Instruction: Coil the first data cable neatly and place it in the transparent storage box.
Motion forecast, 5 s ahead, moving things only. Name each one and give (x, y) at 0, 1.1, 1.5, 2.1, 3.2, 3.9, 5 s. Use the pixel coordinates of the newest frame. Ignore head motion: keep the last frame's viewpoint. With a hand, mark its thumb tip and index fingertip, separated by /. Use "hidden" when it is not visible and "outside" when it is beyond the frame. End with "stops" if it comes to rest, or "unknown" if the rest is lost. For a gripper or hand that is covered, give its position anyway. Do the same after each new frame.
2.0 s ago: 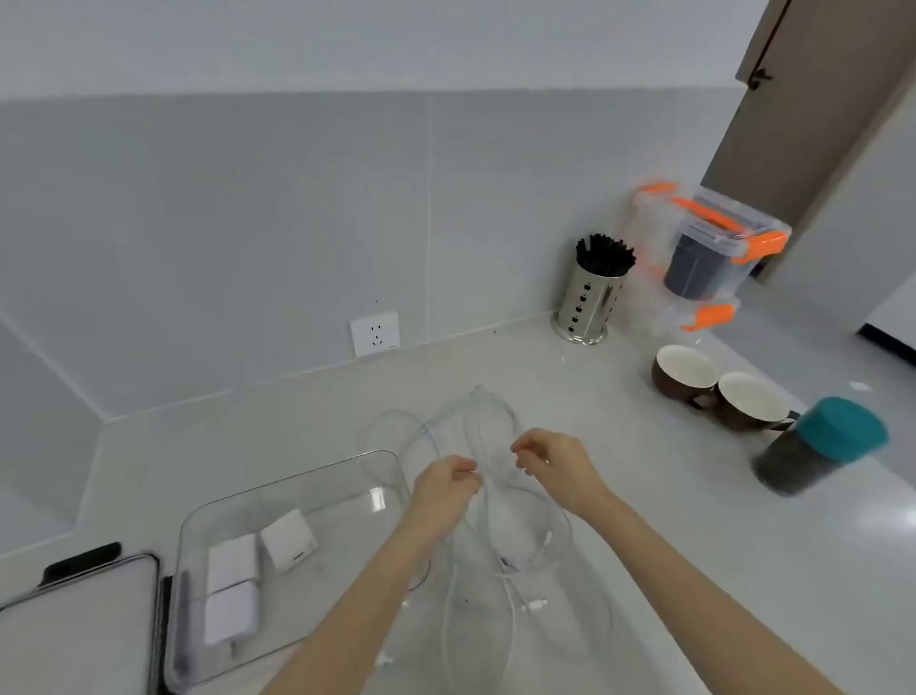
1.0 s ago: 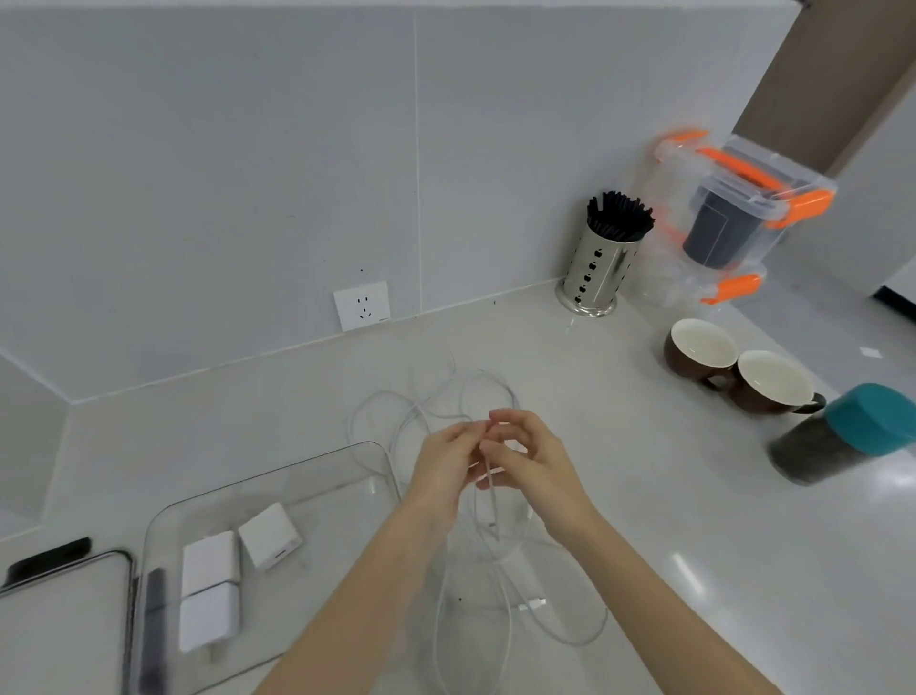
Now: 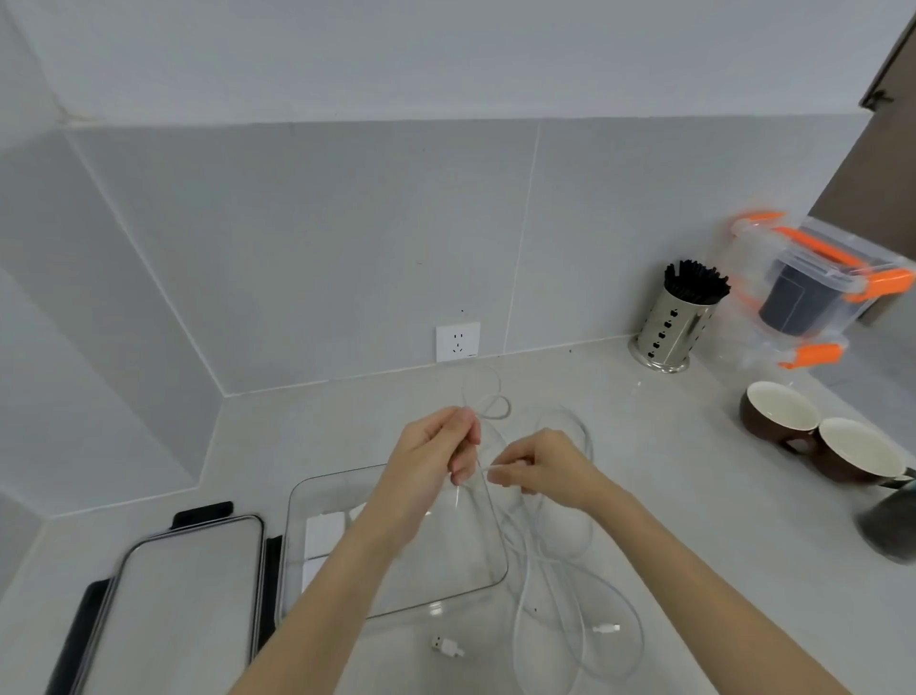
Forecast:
white data cable: (484, 459) (460, 326) (424, 383) (376, 446) (360, 418) (329, 451) (324, 488)
left hand: (468, 407)/(475, 445) (372, 360)/(384, 399) (415, 384)/(421, 412) (316, 370)/(319, 393) (344, 402)/(362, 422) (297, 344)/(313, 362) (322, 405)/(334, 429)
right hand: (487, 475)/(490, 479) (468, 344)/(482, 390) (444, 310)/(433, 320) (490, 482)/(492, 516) (372, 409)/(354, 392) (333, 493)/(312, 494) (343, 503)/(351, 517)

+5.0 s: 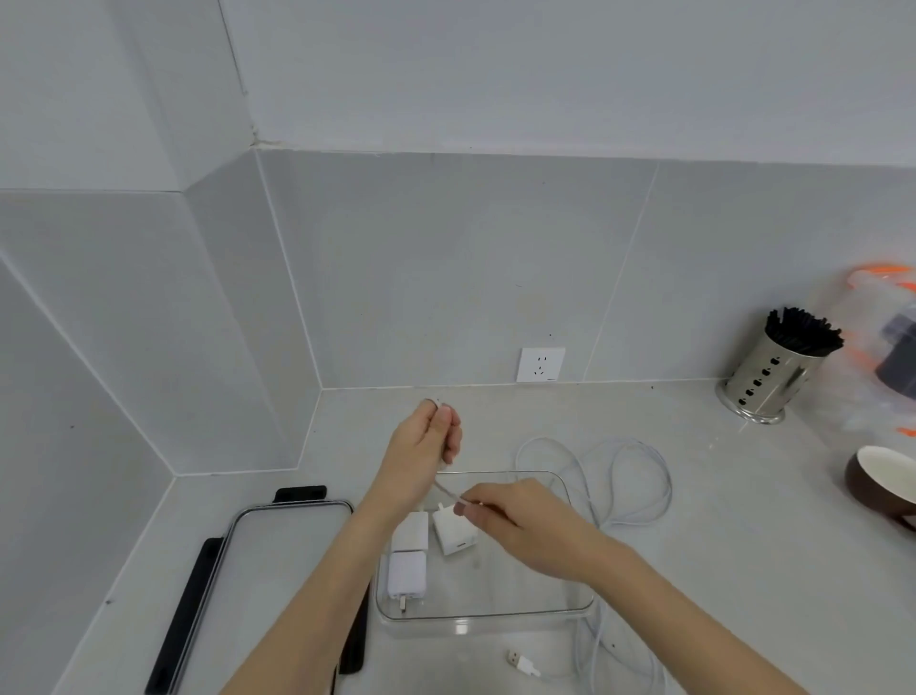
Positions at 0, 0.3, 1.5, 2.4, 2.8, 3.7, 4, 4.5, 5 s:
white data cable: (444, 484) (484, 477) (482, 463) (434, 468) (465, 492) (470, 479) (459, 479) (481, 479) (471, 480)
left hand: (445, 407)/(455, 431) (483, 453)/(508, 494) (481, 427)/(490, 483) (403, 393)/(419, 413) (481, 461)/(475, 494) (462, 448)/(464, 478) (436, 449)/(434, 490) (454, 450)/(460, 493) (446, 457)/(449, 496)
right hand: (462, 501)/(462, 516) (483, 445)/(488, 440) (485, 436)/(483, 435) (462, 519)/(447, 539) (471, 483)/(468, 480) (485, 443)/(496, 482) (496, 451)/(480, 473) (500, 454)/(483, 459) (486, 464)/(475, 473)

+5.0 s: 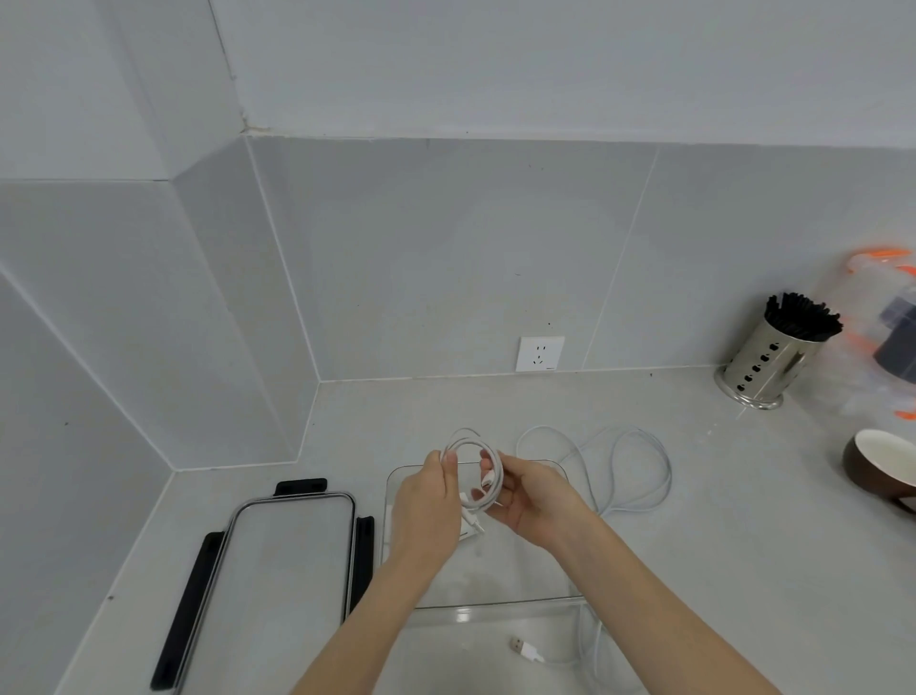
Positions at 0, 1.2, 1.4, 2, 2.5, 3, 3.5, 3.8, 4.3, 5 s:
white data cable: (472, 470) (448, 447) (455, 450) (474, 461) (479, 463) (474, 474) (487, 496) (512, 517) (516, 504) (515, 508)
left hand: (447, 447)/(451, 486) (430, 431)/(439, 462) (446, 453)/(467, 475) (461, 456)/(488, 481) (467, 467)/(480, 476) (459, 473)/(470, 484) (475, 490)/(483, 502) (486, 522)/(493, 523) (505, 537)/(511, 543) (512, 522)/(506, 525)
right hand: (487, 454)/(477, 463) (489, 477)/(488, 482) (489, 477)/(465, 469) (487, 464)/(484, 459) (495, 457)/(497, 444) (483, 485)/(476, 478) (496, 497)/(492, 506) (533, 514)/(537, 510) stops

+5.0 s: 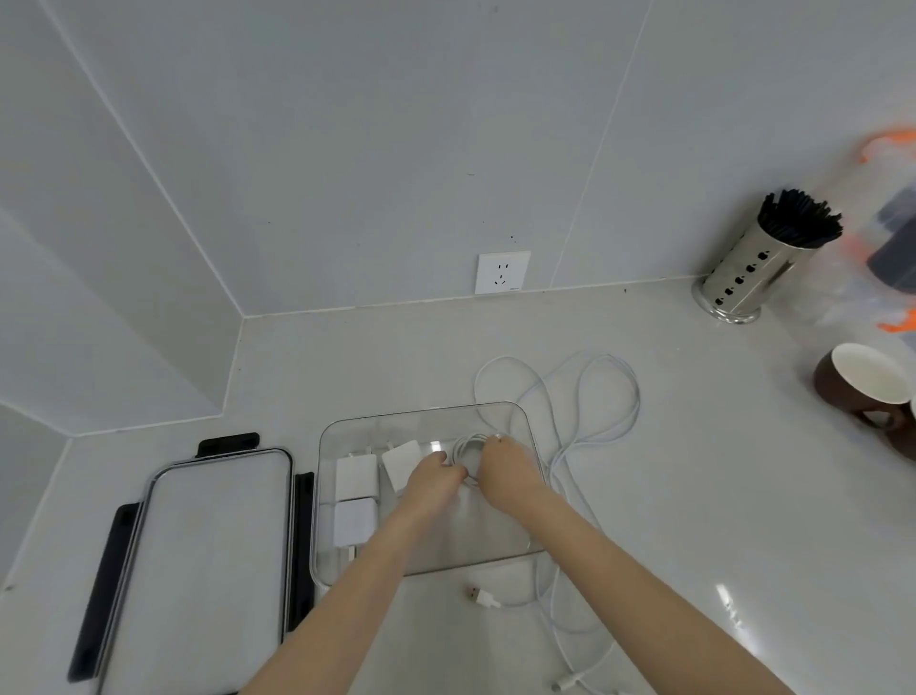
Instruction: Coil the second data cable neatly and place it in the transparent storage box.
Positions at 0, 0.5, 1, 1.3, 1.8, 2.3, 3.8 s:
long white data cable: (561, 454) (561, 454) (600, 500) (645, 487) (608, 463) (648, 425) (600, 427)
white data cable: hidden (600, 639) (600, 639) (600, 639) (614, 571) (622, 553) (608, 560)
left hand: (466, 473)/(460, 475) (551, 503)/(563, 501) (611, 523)/(613, 545) (622, 456)/(576, 438) (618, 421)/(642, 423) (634, 487)/(642, 520) (608, 338)/(598, 420)
right hand: (492, 462)/(493, 449) (598, 458)/(581, 457) (621, 494)/(606, 493) (652, 489)/(639, 480) (643, 465)/(615, 463) (712, 312)/(688, 307) (578, 383)/(584, 404)

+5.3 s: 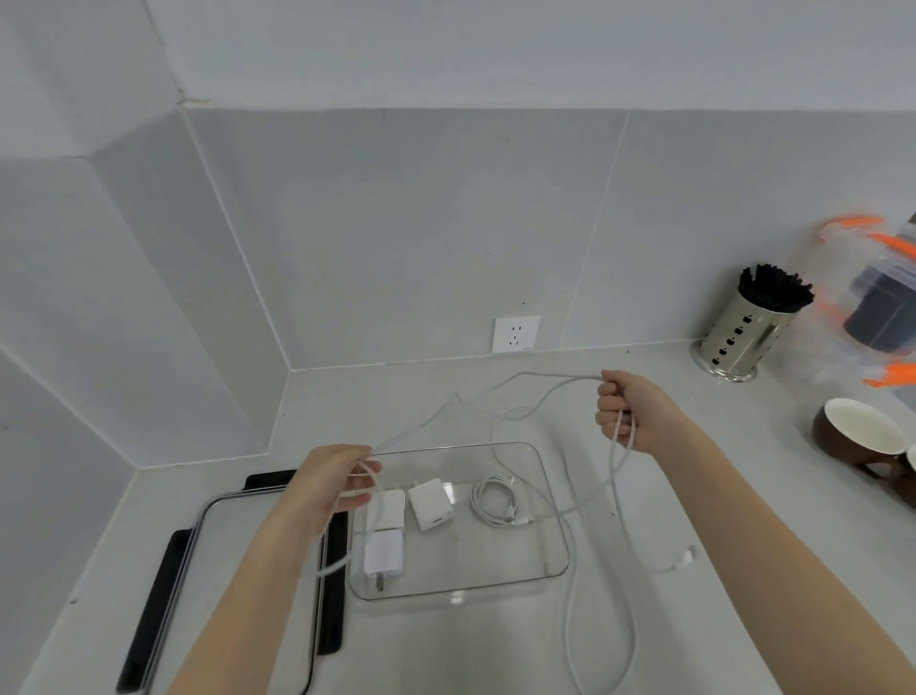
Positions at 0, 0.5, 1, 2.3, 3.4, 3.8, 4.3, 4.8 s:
long white data cable: (494, 394) (497, 429) (473, 415) (414, 418) (401, 400) (427, 418) (403, 421) (457, 443)
white data cable: (608, 502) (554, 484) (553, 488) (566, 447) stops
left hand: (371, 452)/(377, 458) (459, 515)/(463, 504) (458, 391)/(485, 400) (426, 351)/(455, 373) (401, 371)/(434, 366) (429, 378)/(472, 399) (399, 389)/(431, 387) (455, 415)/(498, 430)
right hand: (599, 376)/(615, 392) (544, 337)/(559, 354) (542, 333)/(531, 357) (410, 457)/(407, 478) (407, 405)/(402, 395) (440, 433)/(470, 460) (398, 433)/(407, 424) (445, 416)/(450, 413)

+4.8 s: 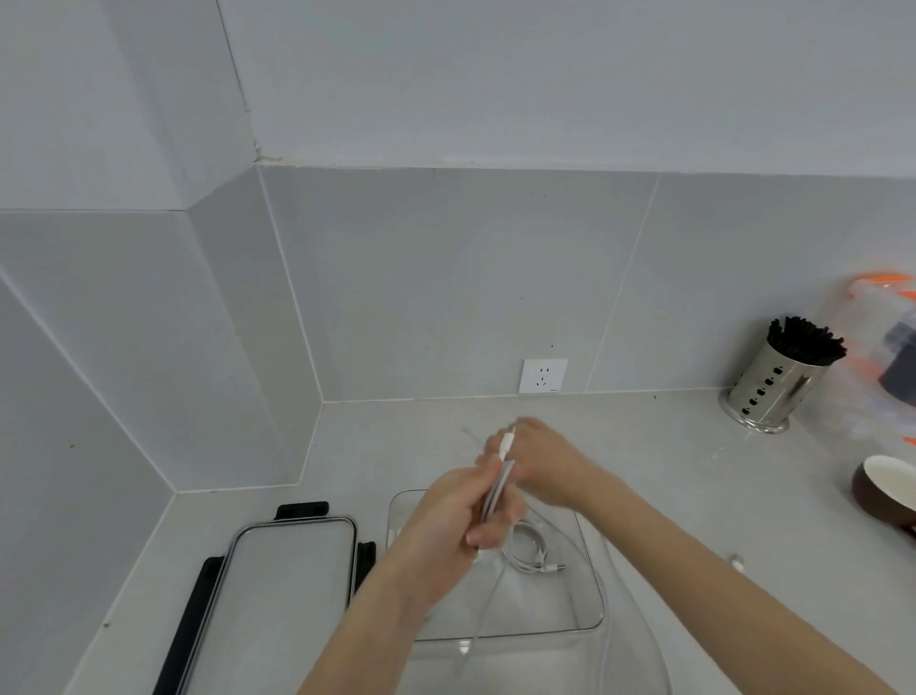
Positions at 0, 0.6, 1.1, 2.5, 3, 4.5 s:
long white data cable: (497, 484) (450, 432) (492, 479) (489, 469) (439, 423) (456, 423)
left hand: (502, 457)/(541, 473) (442, 401)/(480, 401) (495, 440)/(537, 466) (483, 449)/(516, 460) (423, 387)/(457, 387) (449, 382)/(495, 391)
right hand: (483, 456)/(486, 453) (458, 461)/(460, 461) (498, 429)/(500, 447) (487, 373)/(505, 427) (448, 465)/(456, 484) (465, 494)/(463, 515)

